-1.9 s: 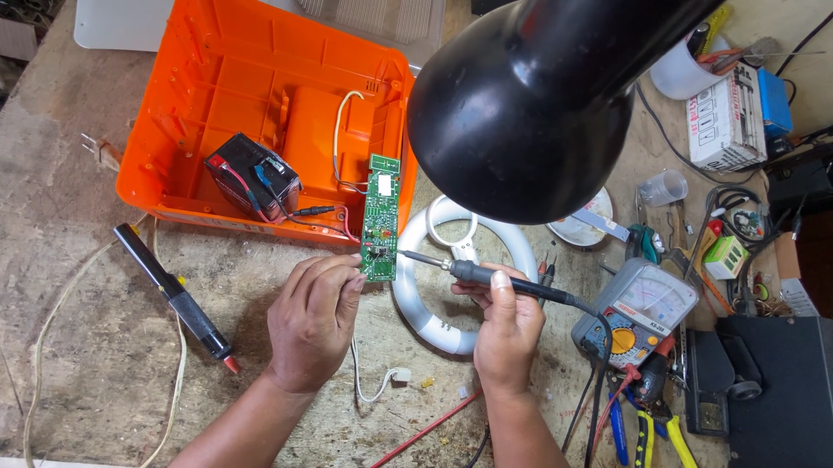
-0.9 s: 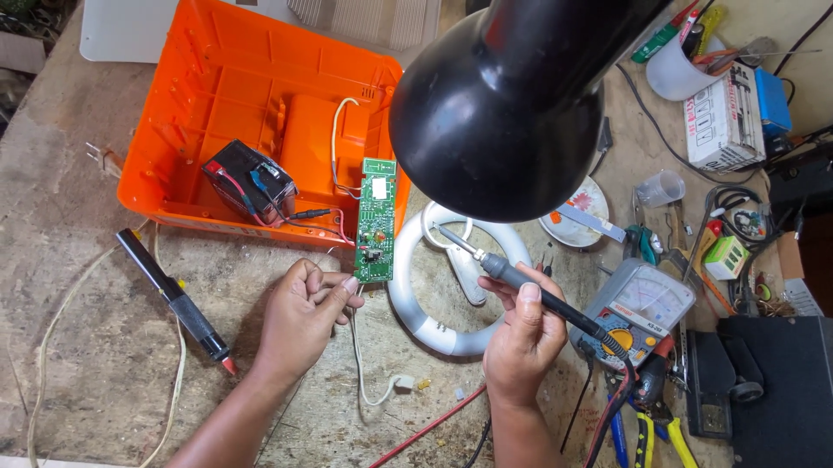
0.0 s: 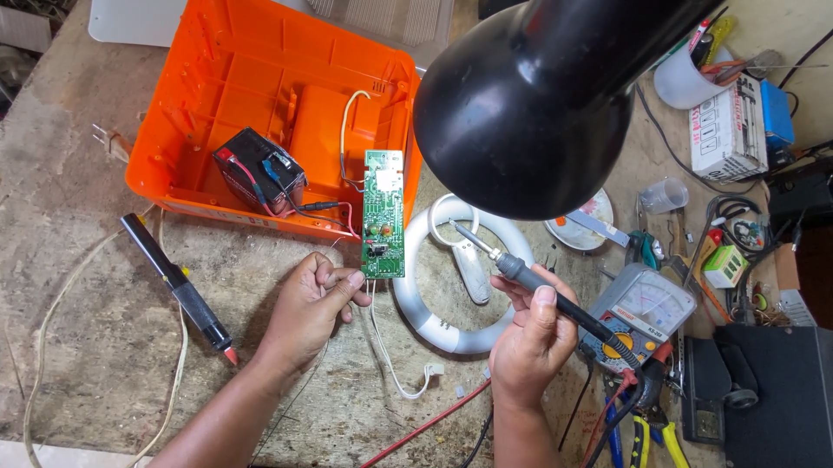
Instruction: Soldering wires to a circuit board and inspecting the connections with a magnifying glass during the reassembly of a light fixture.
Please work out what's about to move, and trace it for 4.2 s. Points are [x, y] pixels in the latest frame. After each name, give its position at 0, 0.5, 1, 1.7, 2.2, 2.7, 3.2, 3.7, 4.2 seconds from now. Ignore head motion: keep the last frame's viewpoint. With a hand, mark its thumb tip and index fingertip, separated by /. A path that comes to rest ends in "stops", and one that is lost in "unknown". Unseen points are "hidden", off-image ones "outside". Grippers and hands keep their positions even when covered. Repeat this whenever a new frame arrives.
gray and black soldering iron: [535, 283] [532, 284] [506, 326] [508, 290] [487, 297] [488, 294] [446, 273] [428, 252] [424, 249]
green circuit board with wires: [384, 214] [386, 216] [383, 218] [389, 218] [393, 217] [391, 218] [386, 220] [369, 204] [363, 201]
thin solder wire: [331, 248] [333, 246] hidden hidden [338, 291] [338, 298] [339, 247] hidden hidden
left hand: [355, 279]/[324, 284] [358, 280]/[324, 286] [352, 278]/[316, 293] [367, 293]/[377, 278] [365, 283]/[362, 279] [365, 288]/[358, 286] [315, 262]/[327, 287] [343, 267]/[309, 276] [343, 265]/[310, 300]
right hand: [546, 292]/[532, 269] [541, 294]/[531, 272] [506, 338]/[510, 316] [526, 298]/[508, 281] [501, 301]/[481, 289] [503, 296]/[481, 285] [396, 297]/[422, 263] [383, 276]/[409, 245] [381, 270]/[403, 241]

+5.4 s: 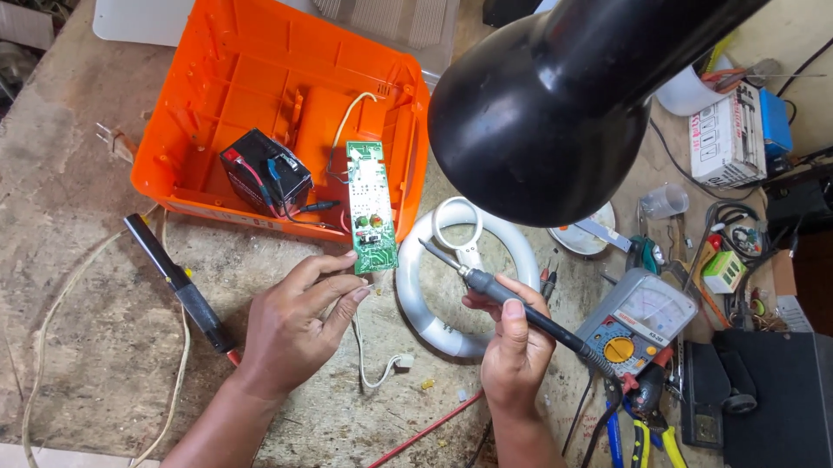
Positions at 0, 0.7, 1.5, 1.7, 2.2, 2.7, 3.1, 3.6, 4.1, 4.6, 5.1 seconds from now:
gray and black soldering iron: [501, 294] [481, 298] [497, 296] [501, 296] [496, 309] [488, 304] [480, 303] stops
green circuit board with wires: [371, 207] [370, 208] [385, 218] stops
left hand: [365, 296]/[363, 286] [362, 292]/[361, 279] [373, 308]/[376, 293] [372, 304]/[375, 291] [381, 310]/[381, 296] [379, 302]/[379, 291] [379, 300]/[378, 289] [376, 297]/[377, 287] stops
right hand: [512, 306]/[497, 279] [492, 302]/[473, 288] [507, 301]/[490, 285] [512, 302]/[495, 286] [505, 314]/[490, 302] [497, 306]/[481, 295] stops

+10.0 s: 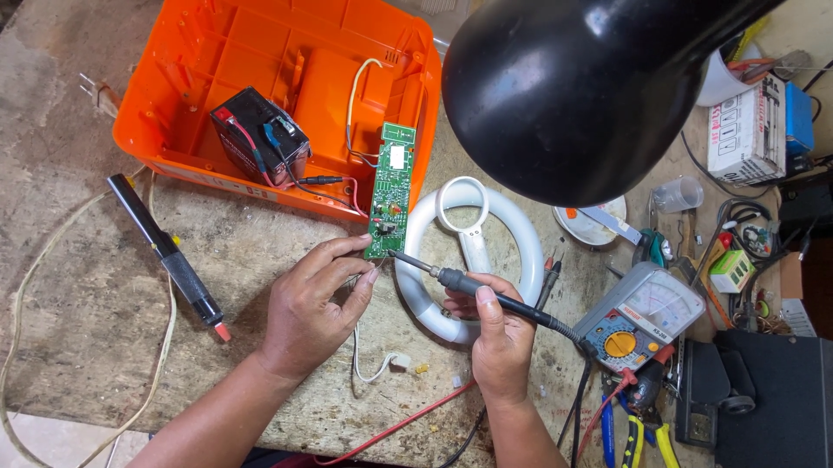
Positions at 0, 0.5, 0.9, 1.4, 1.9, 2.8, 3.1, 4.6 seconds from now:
gray and black soldering iron: [471, 287] [476, 288] [477, 288] [476, 288] [476, 287] [482, 288] [481, 287] [503, 283]
green circuit board with wires: [392, 191] [391, 192] [391, 192] [393, 192] [392, 192] [392, 191] [393, 190] [410, 192]
thin solder wire: [380, 264] hidden hidden hidden hidden hidden hidden [378, 234]
left hand: [371, 273]/[370, 269] [369, 271]/[368, 270] [374, 272]/[372, 268] [374, 271]/[373, 267] [376, 272]/[373, 266] [382, 268]/[381, 260] [382, 267]/[382, 259] [362, 251]/[357, 231]
right hand: [482, 292]/[465, 277] [488, 293]/[470, 278] [487, 292]/[471, 279] [485, 292]/[469, 279] [487, 292]/[470, 279] [494, 291]/[477, 278] [492, 291]/[477, 278] [508, 294]/[500, 270]

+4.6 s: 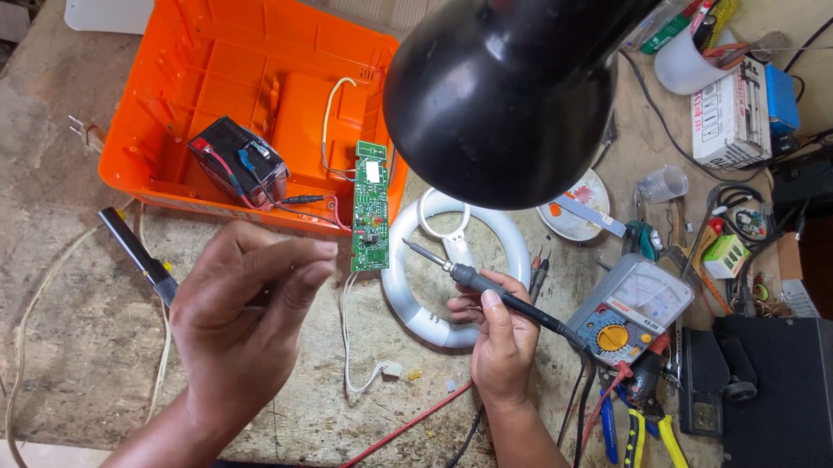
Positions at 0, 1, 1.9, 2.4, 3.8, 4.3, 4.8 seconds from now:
gray and black soldering iron: [485, 286] [499, 285] [497, 288] [482, 289] [425, 317] stops
green circuit board with wires: [371, 207] [369, 208] [345, 204] [351, 210] [362, 208] stops
thin solder wire: [342, 248] [355, 223] hidden hidden [334, 250] stops
left hand: [328, 265]/[322, 247] [361, 234]/[330, 238] [329, 248]/[321, 248] [309, 254]/[320, 244] [320, 257]/[322, 254] stops
right hand: [490, 296]/[482, 273] [507, 295]/[496, 273] [506, 298]/[496, 276] [493, 303]/[484, 279] [416, 327]/[426, 306] stops

